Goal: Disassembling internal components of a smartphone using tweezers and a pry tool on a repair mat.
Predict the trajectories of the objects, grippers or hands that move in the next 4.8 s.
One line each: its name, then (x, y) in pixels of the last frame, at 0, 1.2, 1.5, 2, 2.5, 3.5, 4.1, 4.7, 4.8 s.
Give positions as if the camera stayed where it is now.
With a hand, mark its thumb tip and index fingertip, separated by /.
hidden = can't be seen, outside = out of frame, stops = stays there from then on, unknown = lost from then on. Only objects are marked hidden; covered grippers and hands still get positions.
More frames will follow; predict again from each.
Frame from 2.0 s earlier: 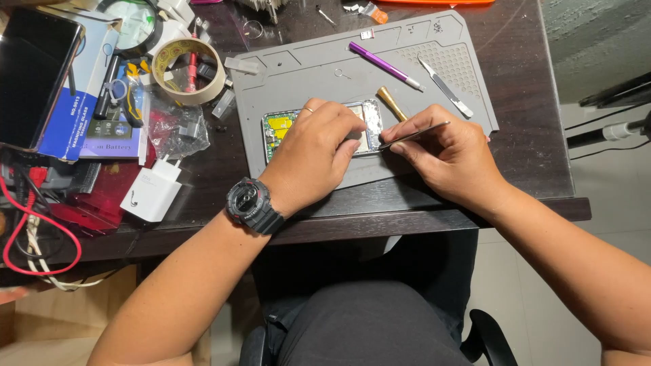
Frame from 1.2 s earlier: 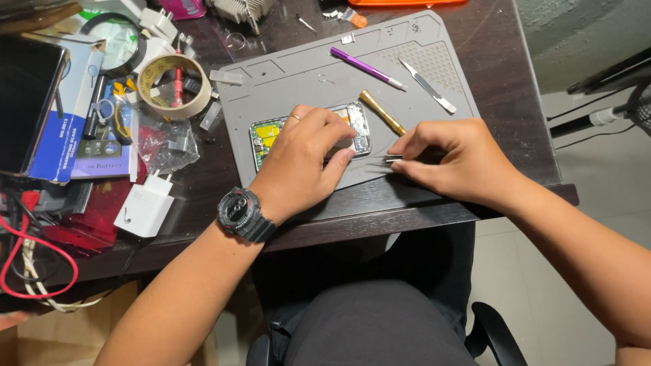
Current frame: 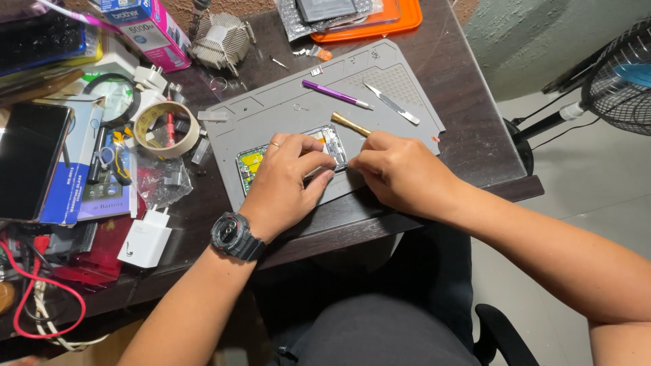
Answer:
dark metal tweezers: (351, 168) (355, 151) (357, 151) (360, 151) (362, 151) hidden hidden hidden hidden
left hand: (327, 173)/(332, 167) (317, 151)/(322, 147) (313, 148)/(324, 145) (310, 156)/(321, 151) (315, 156)/(323, 155) (324, 157)/(334, 164) (322, 156)/(332, 158) (323, 184)/(326, 151) (320, 182)/(325, 149)
right hand: (364, 167)/(365, 173) (357, 148)/(347, 151) (345, 144)/(336, 150) (356, 142)/(347, 146) (376, 151)/(371, 152) (334, 156)/(333, 159) (343, 152)/(345, 157) (350, 159)/(348, 162) (351, 160)/(349, 163)

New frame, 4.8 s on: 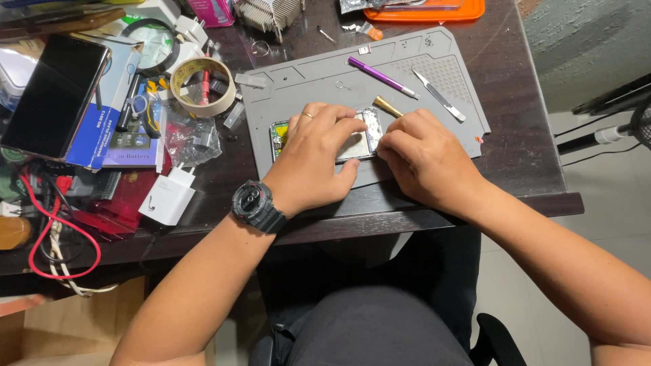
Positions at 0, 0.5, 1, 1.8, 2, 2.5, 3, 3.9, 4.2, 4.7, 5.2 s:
dark metal tweezers: hidden hidden hidden hidden hidden hidden (403, 133) (405, 137) (408, 135) (430, 129) (420, 132)
left hand: (351, 166)/(363, 132) (349, 164)/(362, 134) (348, 165)/(360, 135) (348, 163)/(359, 134) (348, 163)/(360, 134) (348, 165)/(359, 136) (349, 165)/(360, 138) (355, 159)/(362, 153) (358, 160)/(360, 127) (355, 163)/(363, 128) (357, 162)/(363, 133)
right hand: (387, 148)/(385, 150) (387, 146)/(385, 151) (387, 148)/(387, 152) (386, 151)/(384, 153) (386, 151)/(384, 153) (386, 147)/(385, 150) (410, 143)/(403, 148) (425, 146)/(422, 140) (420, 143)/(424, 135) (424, 131)/(421, 123) (412, 138)/(402, 127)

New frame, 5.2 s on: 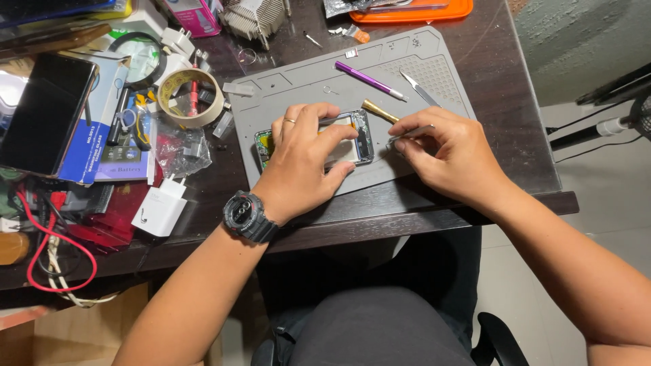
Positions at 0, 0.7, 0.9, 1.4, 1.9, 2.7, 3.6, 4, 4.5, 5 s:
dark metal tweezers: (410, 135) (400, 143) (397, 144) (396, 146) (397, 148) (394, 161) (391, 168) (389, 168) (389, 164) (389, 159)
left hand: (348, 167)/(352, 138) (348, 167)/(349, 138) (348, 167)/(348, 138) (348, 167)/(348, 138) (347, 168)/(348, 138) (347, 169)/(348, 138) (347, 168)/(347, 139) (348, 168)/(348, 139) (348, 168)/(347, 142) (351, 166)/(347, 156)
right hand: (401, 141)/(391, 131) (387, 151)/(394, 137) (386, 152)/(391, 140) (384, 152)/(389, 140) (381, 152)/(387, 144) (380, 157)/(382, 157) (382, 162)/(378, 165) (380, 164)/(375, 165) (381, 160)/(378, 160) (381, 155)/(380, 155)

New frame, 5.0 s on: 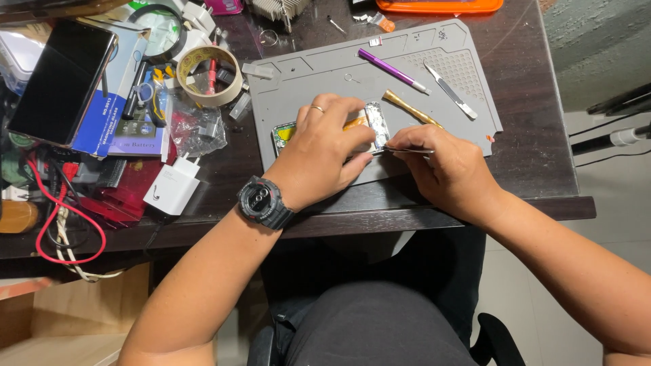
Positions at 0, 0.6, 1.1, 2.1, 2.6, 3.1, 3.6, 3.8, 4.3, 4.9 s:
dark metal tweezers: (408, 150) (419, 139) (418, 135) (416, 139) (417, 136) (414, 137) (414, 137) (415, 136) (465, 94) (416, 126)
left hand: (367, 156)/(364, 146) (368, 152)/(372, 152) (369, 151)/(374, 150) (368, 151)/(379, 147) (369, 153)/(376, 150) (367, 155)/(369, 150) (367, 153)/(368, 150) (367, 154)/(368, 150) (368, 153)/(375, 149) (363, 157)/(373, 151)
right hand: (400, 146)/(400, 145) (403, 139)/(406, 133) (400, 138)/(408, 131) (399, 141)/(405, 134) (400, 140)/(407, 132) (398, 141)/(406, 134) (397, 141)/(406, 131) (397, 140)/(405, 131) (446, 104)/(447, 97) (434, 146)/(438, 139)

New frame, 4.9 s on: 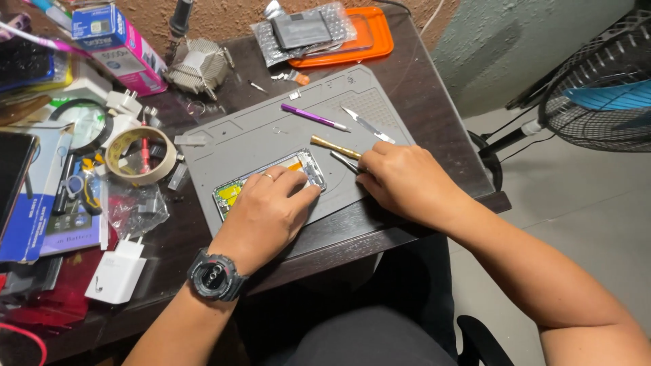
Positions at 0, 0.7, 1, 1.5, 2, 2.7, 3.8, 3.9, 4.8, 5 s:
dark metal tweezers: (348, 163) (336, 149) stops
gold screwdriver: (340, 149) (353, 140) (366, 127) (354, 144) (356, 143) (353, 151) (349, 154) stops
right hand: (367, 177)/(369, 170) (351, 162)/(343, 157) (356, 146)/(351, 137) (340, 158)/(339, 152) (340, 158)/(341, 151) (339, 162)/(336, 155) (340, 164)/(336, 157) stops

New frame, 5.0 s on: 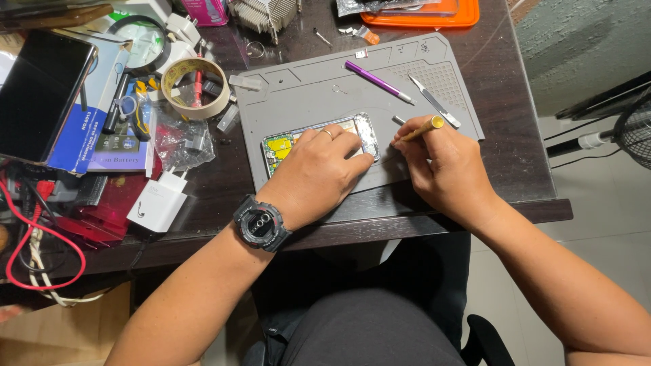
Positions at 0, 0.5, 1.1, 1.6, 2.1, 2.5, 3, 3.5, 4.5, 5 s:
gold screwdriver: (417, 132) (423, 130) (420, 135) (417, 138) (417, 135) (436, 118) (408, 142) (403, 147) (393, 131) (390, 122)
left hand: (359, 164)/(365, 164) (359, 163)/(365, 164) (359, 165)/(364, 165) (359, 165)/(364, 165) (360, 165)/(363, 166) (360, 164)/(366, 164) (358, 165)/(365, 164) (358, 166)/(363, 166) (361, 161)/(366, 137) (406, 146)/(394, 122)
right hand: (404, 140)/(401, 134) (402, 140)/(403, 134) (401, 143)/(397, 135) (398, 143)/(394, 137) (398, 138)/(394, 132) (412, 132)/(411, 124) (387, 149)/(383, 143) (387, 153)/(383, 147) (381, 150)/(389, 149) (376, 147)/(384, 143)

